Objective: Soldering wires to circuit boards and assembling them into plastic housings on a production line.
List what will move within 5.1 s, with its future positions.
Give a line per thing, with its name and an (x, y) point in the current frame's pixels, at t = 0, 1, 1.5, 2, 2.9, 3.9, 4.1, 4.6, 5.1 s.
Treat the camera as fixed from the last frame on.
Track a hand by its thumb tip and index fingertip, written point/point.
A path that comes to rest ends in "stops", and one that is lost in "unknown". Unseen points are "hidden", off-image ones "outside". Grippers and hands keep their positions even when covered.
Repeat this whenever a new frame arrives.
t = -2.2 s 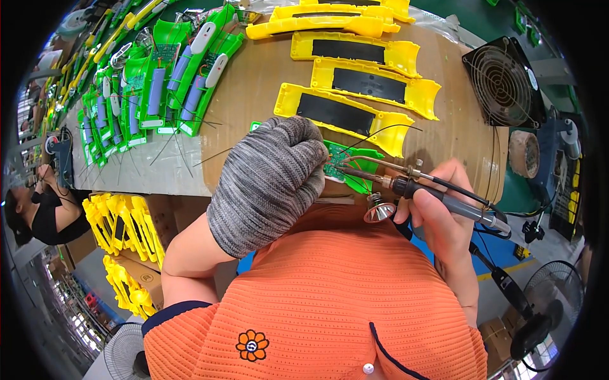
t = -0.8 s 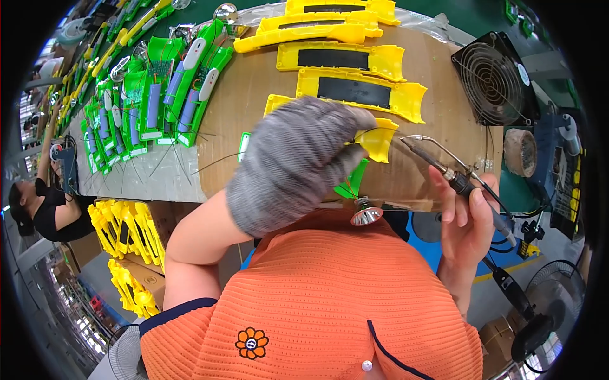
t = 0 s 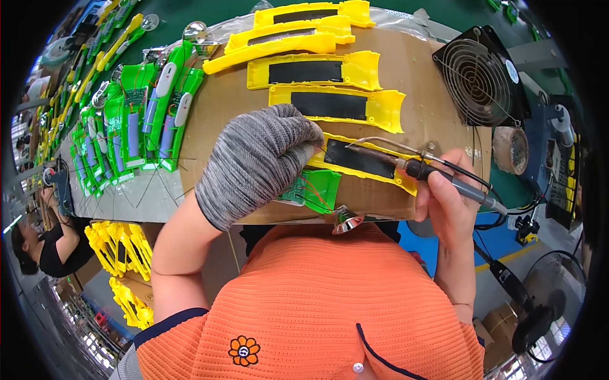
soldering iron with solder feeder: (430, 174) (414, 175) (415, 176) (415, 175) (440, 180) (437, 187) (425, 179) (445, 191) (440, 192)
left hand: (312, 146)/(314, 138) (311, 149)/(316, 139) (312, 148)/(317, 138) (313, 147)/(319, 137) (316, 148)/(321, 136) (311, 186)/(314, 176) (342, 181)/(348, 176) (351, 166)/(350, 159) (354, 163)/(352, 156)
right hand: (432, 173)/(439, 168) (409, 175)/(420, 170) (413, 174)/(424, 169) (407, 174)/(419, 171) (446, 183)/(452, 178) (443, 191)/(447, 185) (438, 183)/(435, 180) (452, 192)/(458, 186) (438, 194)/(447, 187)

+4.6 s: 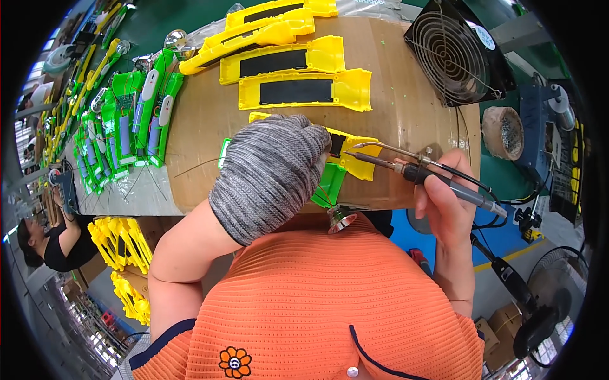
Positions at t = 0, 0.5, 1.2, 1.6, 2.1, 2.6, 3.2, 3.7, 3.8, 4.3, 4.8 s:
soldering iron with solder feeder: (423, 177) (418, 178) (418, 179) (423, 170) (414, 143) (422, 181) (393, 203) (382, 207) (380, 206) (384, 205) (427, 168)
green housing with circuit board: (325, 183) (325, 183) (325, 183) (325, 183) (320, 163) (277, 160) (295, 161) (304, 160) (303, 160) (303, 160) (288, 164)
yellow housing with black panel: (333, 144) (337, 145) (338, 144) (339, 145) (325, 124) (299, 123) (299, 123) (299, 123) (299, 123) (299, 123) (301, 129)
left hand: (318, 155)/(317, 148) (321, 152)/(319, 145) (321, 149)/(316, 144) (321, 150)/(319, 144) (313, 131)/(309, 125) (230, 180)/(216, 184) (271, 177)/(274, 171) (276, 178)/(282, 167) (276, 178)/(282, 167) (269, 177)/(280, 164) (270, 129)/(284, 99)
right hand: (431, 178)/(439, 171) (415, 181)/(426, 172) (417, 182)/(430, 173) (431, 178)/(437, 170) (430, 148)/(430, 148) (435, 186)/(437, 183) (402, 207)/(413, 198) (381, 207)/(398, 200) (378, 207)/(395, 200) (386, 209)/(401, 199) (443, 175)/(442, 175)

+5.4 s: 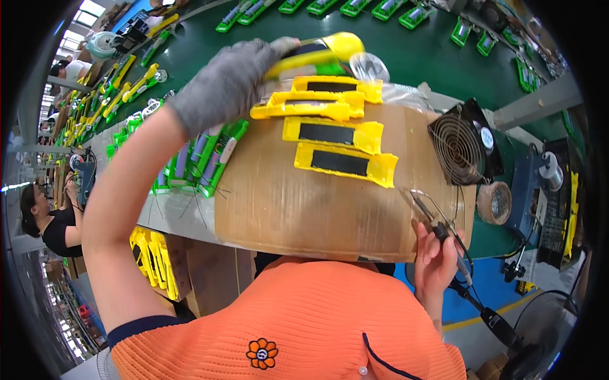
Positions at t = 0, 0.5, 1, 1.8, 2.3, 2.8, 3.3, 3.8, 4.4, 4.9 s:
soldering iron with solder feeder: (441, 232) (439, 235) (442, 235) (405, 237) (398, 231) (393, 230) (409, 228) (445, 218) (434, 204) (422, 213)
green housing with circuit board: (319, 70) (242, 65) stops
yellow housing with black panel: (306, 53) (237, 51) stops
yellow housing with black panel: (344, 163) (344, 163) (344, 163) (344, 163) (344, 163) (344, 163) (344, 163) (344, 163) (348, 165) (372, 195)
green housing with circuit board: hidden (256, 2) (298, 39) (333, 203) (333, 203) (336, 204) (337, 205) (334, 202) (333, 211) (333, 211)
left hand: (275, 86)/(297, 45) (252, 13)/(243, 6) (263, 58)/(274, 30) (322, 209)/(327, 203) (321, 209)/(322, 201) (318, 210)/(322, 199) (316, 210)/(323, 199) (317, 208)/(325, 197) (340, 196)/(350, 190) (331, 181)/(332, 175)
right hand: (450, 238)/(447, 239) (449, 238)/(445, 242) (453, 239)/(448, 243) (412, 240)/(419, 233) (397, 233)/(407, 227) (391, 230)/(401, 225) (412, 228)/(422, 223) (457, 218)/(455, 226) (443, 206)/(445, 205) (426, 214)/(433, 208)

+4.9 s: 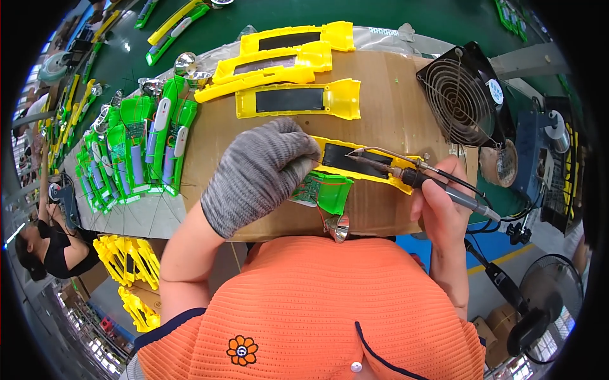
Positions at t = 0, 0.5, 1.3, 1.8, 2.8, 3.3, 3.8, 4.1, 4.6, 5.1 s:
soldering iron with solder feeder: (421, 181) (410, 179) (418, 176) (431, 185) (443, 191) (437, 192) (436, 192) (443, 196) (437, 166) (437, 177)
yellow housing with black panel: (360, 161) (359, 162) (360, 163) (362, 164) (365, 161) (364, 161) (365, 162) (365, 163) (358, 147) (343, 142)
green housing with circuit board: (309, 188) (309, 188) (309, 188) (309, 188) (309, 188) (309, 188) (309, 188) (309, 188) (355, 186) (315, 180)
left hand: (306, 153)/(307, 146) (310, 152)/(315, 148) (314, 155)/(320, 148) (307, 156)/(310, 146) (352, 172)/(347, 165) (350, 171)/(348, 164) (353, 170)/(348, 163) (351, 170)/(346, 163) (346, 155)/(341, 150) (314, 139)/(317, 132)
right hand: (425, 183)/(434, 176) (405, 176)/(415, 173) (422, 174)/(425, 169) (437, 186)/(441, 183) (450, 188)/(453, 186) (434, 190)/(444, 186) (430, 191)/(439, 187) (437, 196)/(447, 192) (455, 171)/(448, 173) (452, 179)/(449, 186)

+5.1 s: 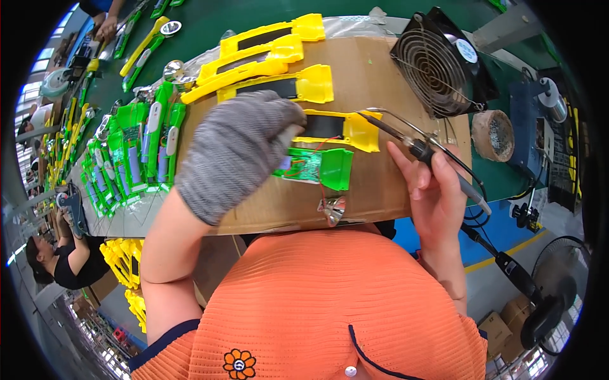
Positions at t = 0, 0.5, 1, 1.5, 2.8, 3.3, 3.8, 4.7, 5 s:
soldering iron with solder feeder: (423, 153) (410, 178) (410, 183) (376, 194) (410, 194) (395, 197) (396, 195) (443, 160) (448, 161)
yellow housing with black panel: (320, 126) (313, 127) (313, 127) (313, 127) (313, 127) (313, 127) (313, 127) (320, 163) (245, 2)
green housing with circuit board: (295, 165) (292, 165) (295, 163) (312, 166) (321, 167) (321, 166) (320, 167) (321, 185) (262, 18)
left hand: (290, 125)/(294, 119) (248, 187)/(258, 177) (234, 190)/(251, 180) (293, 186)/(301, 175) (295, 176)/(302, 164) (296, 177)/(302, 164) (296, 175)/(301, 163) (282, 183)/(302, 147) (218, 42)/outside
right hand: (439, 153)/(438, 162) (427, 177)/(426, 179) (421, 187)/(426, 180) (336, 238)/(373, 190) (412, 201)/(423, 189) (390, 197)/(403, 189) (392, 195)/(405, 188) (458, 165)/(453, 166) (462, 163)/(458, 169)

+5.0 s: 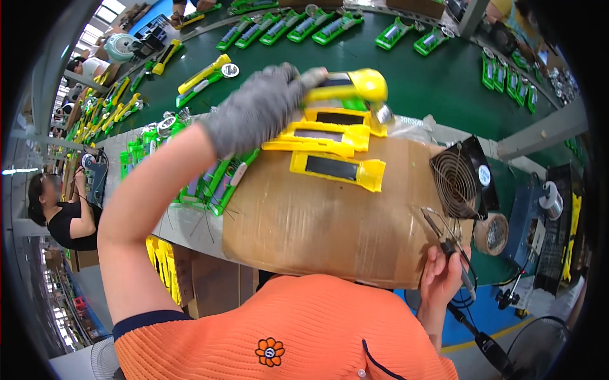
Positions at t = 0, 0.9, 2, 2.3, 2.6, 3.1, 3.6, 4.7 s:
soldering iron with solder feeder: (448, 248) (447, 250) (397, 260) (400, 258) (396, 256) (390, 253) (387, 251) (428, 241)
yellow housing with black panel: (335, 85) (241, 78) stops
green housing with circuit board: (343, 104) (241, 85) stops
green housing with circuit board: (234, 33) (241, 16) (322, 228) (324, 227) (325, 227) stops
left hand: (298, 107)/(326, 69) (226, 36)/(222, 26) (319, 235)/(323, 229) (319, 231)/(324, 223) (317, 230)/(322, 222) (318, 233)/(323, 225) stops
right hand: (459, 251)/(455, 255) (458, 252)/(452, 256) (400, 265)/(410, 253) (405, 261)/(412, 253) (400, 259)/(407, 252) (388, 254)/(398, 248) (384, 253)/(394, 248) (440, 245)/(442, 245)

